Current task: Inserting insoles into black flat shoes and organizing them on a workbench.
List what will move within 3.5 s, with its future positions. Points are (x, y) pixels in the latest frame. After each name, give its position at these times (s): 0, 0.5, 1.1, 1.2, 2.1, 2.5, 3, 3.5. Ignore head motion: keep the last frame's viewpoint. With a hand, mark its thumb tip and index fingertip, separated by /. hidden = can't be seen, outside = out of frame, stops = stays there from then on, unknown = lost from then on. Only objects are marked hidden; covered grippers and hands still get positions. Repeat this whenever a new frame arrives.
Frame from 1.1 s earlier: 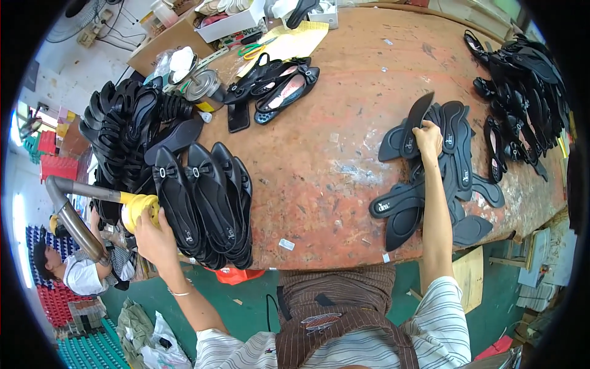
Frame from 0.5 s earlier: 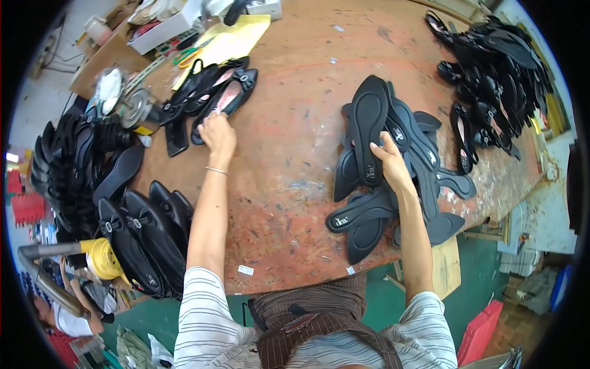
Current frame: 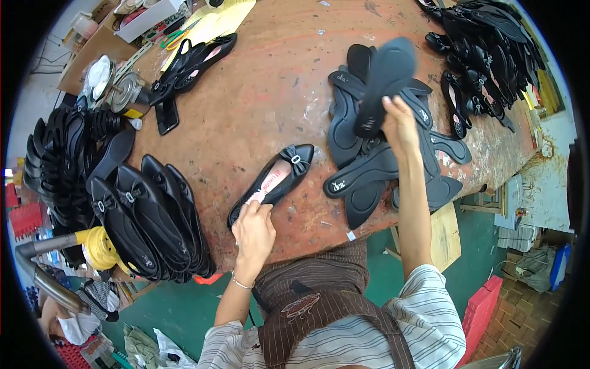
black insole with white logo: (384, 86) (398, 228) (283, 219) (278, 221) (280, 212) (271, 201) (267, 197) (266, 199)
black flat shoe with bow and buckle: (272, 184) (271, 218) (268, 218) (268, 219) (274, 213) (271, 200) (273, 189) (273, 192)
left hand: (266, 213)/(268, 207) (248, 258)/(250, 250) (249, 240)/(228, 230) (248, 241)/(229, 230) (230, 231)/(234, 234) (287, 253)/(281, 256) (299, 242)/(288, 222) (297, 242)/(289, 223)
right hand: (385, 98)/(376, 89) (434, 218)/(411, 203) (271, 235)/(257, 228) (263, 236)/(251, 230) (276, 233)/(257, 227) (266, 161)/(265, 141) (273, 189)/(261, 170) (273, 196)/(270, 172)

